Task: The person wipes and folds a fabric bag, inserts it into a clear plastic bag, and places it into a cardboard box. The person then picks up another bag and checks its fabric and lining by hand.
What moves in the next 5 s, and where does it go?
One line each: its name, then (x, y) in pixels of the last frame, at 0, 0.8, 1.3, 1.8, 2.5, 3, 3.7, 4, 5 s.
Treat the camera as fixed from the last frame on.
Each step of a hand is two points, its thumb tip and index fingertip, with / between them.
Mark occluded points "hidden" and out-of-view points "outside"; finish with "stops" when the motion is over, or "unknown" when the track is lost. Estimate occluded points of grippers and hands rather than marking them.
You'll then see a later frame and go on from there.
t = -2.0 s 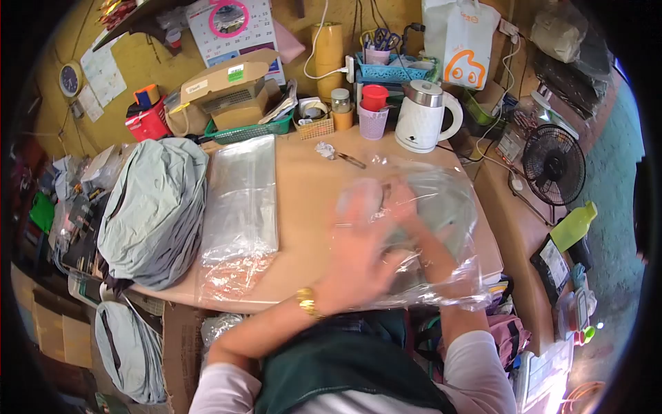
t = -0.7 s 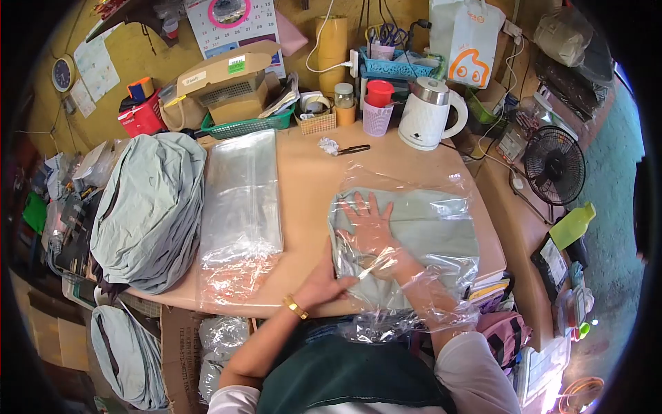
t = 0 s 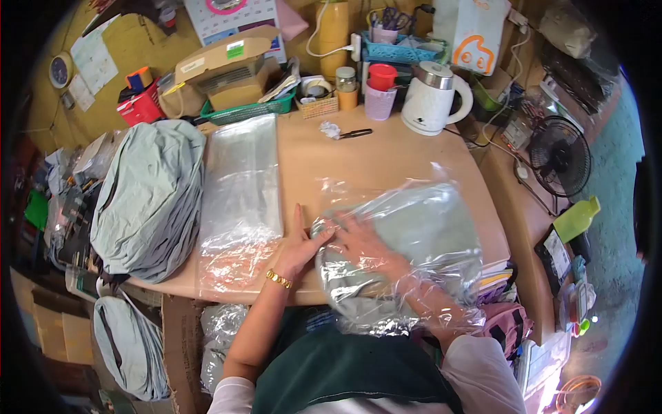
pale green fabric bag: (405, 243) (383, 230) (367, 228) (370, 230) (282, 204) (252, 202) (273, 250) (277, 247) (269, 243)
clear plastic bag: (401, 254) (396, 244) (383, 249) (382, 241) (312, 234) (286, 184) (301, 238) (332, 233) (314, 248)
left hand: (333, 235)/(299, 209) (345, 275)/(298, 234) (339, 299)/(327, 265) (302, 215)/(306, 210) (210, 174)/(221, 181) (206, 232)/(209, 229) (263, 221)/(245, 189) (280, 219)/(256, 196) (485, 236)/(496, 217)
right hand: (328, 251)/(323, 218) (385, 200)/(400, 168) (379, 191)/(400, 169) (372, 195)/(386, 167) (381, 242)/(344, 206) (392, 94)/(383, 109) (371, 265)/(368, 251) (458, 246)/(458, 243) (282, 223)/(278, 214)

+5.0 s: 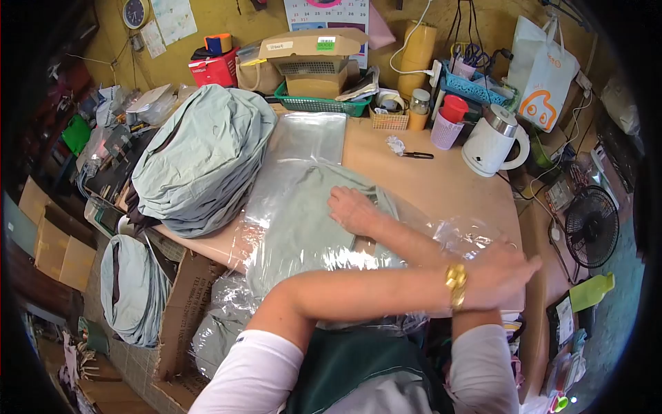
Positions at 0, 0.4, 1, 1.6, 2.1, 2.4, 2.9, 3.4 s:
pale green fabric bag: (316, 233) (325, 246) (320, 242) (307, 232) (320, 237) stops
clear plastic bag: (362, 248) (361, 241) (358, 238) (344, 226) (356, 245) (357, 242) (348, 233) (370, 238)
left hand: (514, 278)/(527, 263) (310, 222)/(301, 203) (306, 159)/(311, 170) (410, 250)/(418, 234) (296, 185)/(282, 179) (312, 196)/(303, 174) (314, 207)/(304, 185) (314, 204)/(300, 184)
right hand: (334, 218)/(332, 208) (317, 208)/(324, 184) (309, 214)/(318, 174) (304, 215)/(305, 179) (354, 256)/(351, 223) (369, 239)/(367, 233) (419, 284)/(401, 271) (490, 246)/(496, 231)

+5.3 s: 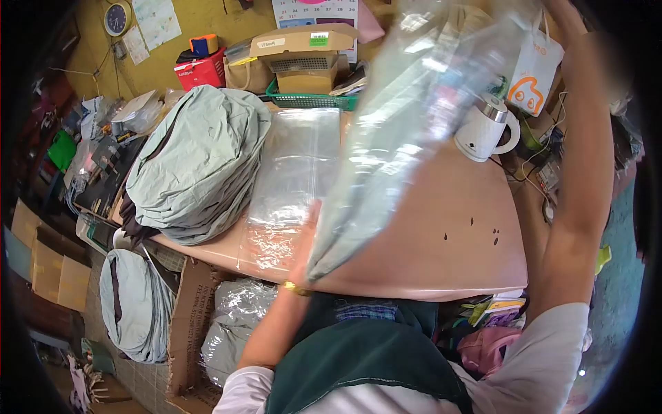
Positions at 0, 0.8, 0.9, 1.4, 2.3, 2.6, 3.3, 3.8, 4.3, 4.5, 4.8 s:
pale green fabric bag: (378, 166) (334, 227) (340, 225) (366, 218) (346, 225) (360, 230) (342, 197) (326, 213) stops
clear plastic bag: (409, 114) (377, 229) (384, 225) (396, 191) (374, 195) (387, 198) (372, 240) (366, 255) (370, 250) (369, 249) (378, 230)
left hand: (313, 208)/(306, 194) (351, 179)/(339, 157) (394, 191)/(388, 151) (329, 60)/(338, 73) (268, 101)/(257, 96) (291, 57)/(309, 57) (398, 192)/(405, 164) (389, 193)/(408, 177) (400, 200)/(405, 200) (402, 199)/(406, 200) (394, 211)/(388, 209)

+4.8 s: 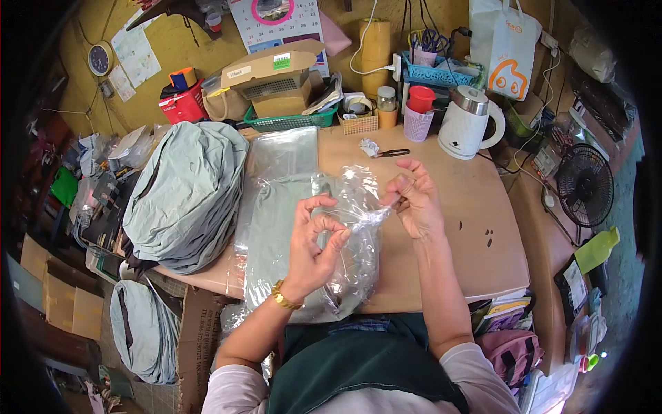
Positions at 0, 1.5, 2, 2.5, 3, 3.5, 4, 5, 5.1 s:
pale green fabric bag: (281, 243) (281, 245) (285, 247) (281, 246) (340, 181) (408, 234) (402, 237) (401, 240) (397, 235)
clear plastic bag: (336, 254) (295, 236) (300, 238) (296, 241) (300, 148) (369, 230) (344, 236) (354, 240) (360, 237)
left hand: (350, 234)/(343, 233) (352, 241)/(351, 231) (363, 246)/(361, 231) (357, 231)/(349, 217) (213, 59)/(231, 48) (274, 203)/(280, 219) (219, 213)/(223, 222) (269, 265)/(282, 264) (271, 266)/(284, 263)
right hand: (388, 177)/(393, 160) (362, 238)/(361, 231) (375, 229)/(375, 239) (380, 215)/(372, 217) (407, 219)/(392, 201) (420, 161)/(421, 159) (392, 183)/(395, 169) (395, 192)/(399, 171) (402, 232)/(409, 206)

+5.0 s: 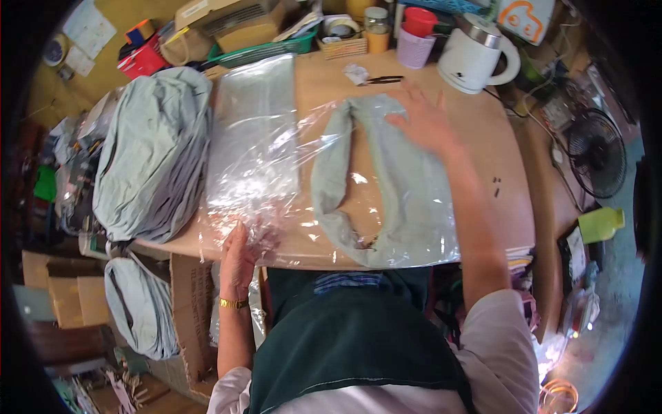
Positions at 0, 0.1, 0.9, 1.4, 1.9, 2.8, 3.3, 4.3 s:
pale green fabric bag: (398, 186) (394, 179) (402, 177) (379, 182) (302, 266) (225, 304) (213, 309) (208, 305)
clear plastic bag: (341, 186) (349, 181) (356, 183) (302, 204) (281, 265) (227, 322) (218, 329) (211, 320)
left hand: (241, 226)/(258, 221) (245, 226)/(260, 220) (230, 182)/(210, 165) (221, 189)/(192, 183) (227, 254)/(197, 240) (241, 340)/(240, 346) (236, 352)/(237, 361) (266, 332)/(248, 331)
right hand: (390, 126)/(394, 101) (400, 177)/(409, 145) (397, 226)/(407, 193) (402, 225)/(406, 192) (420, 213)/(420, 192) (244, 274)/(243, 273) (235, 282)/(232, 281) (248, 307)/(240, 299)

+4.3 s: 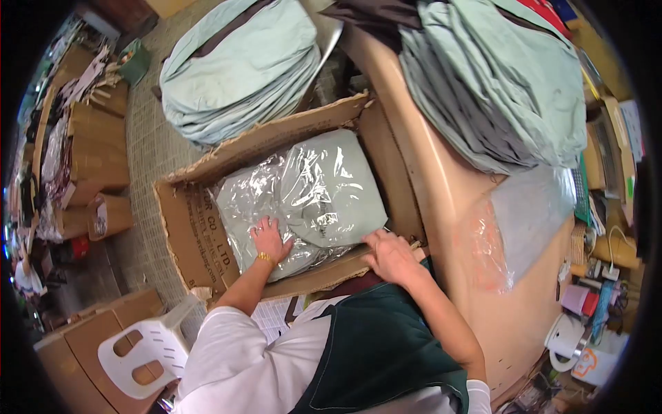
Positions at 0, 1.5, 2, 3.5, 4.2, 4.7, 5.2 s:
pale green fabric bag: (329, 191) (437, 304) stops
clear plastic bag: (305, 202) (432, 304) stops
pale green fabric bag with brown lining: (512, 72) (569, 166) (501, 290) (492, 305) (491, 321) (502, 326) (499, 319)
black thread snips: (559, 290) (570, 333) (527, 356) hidden (494, 359) (505, 332) (517, 379)
left hand: (296, 247)/(281, 221) (565, 281)/(567, 276) (499, 339)/(513, 329) (431, 246)/(435, 231) (538, 231)/(518, 239) unknown
right hand: (368, 260)/(367, 240) (565, 329)/(569, 324) (525, 349)/(525, 345) (494, 367)/(504, 352) (499, 356)/(508, 342) (499, 331)/(508, 330) (513, 369)/(513, 371)

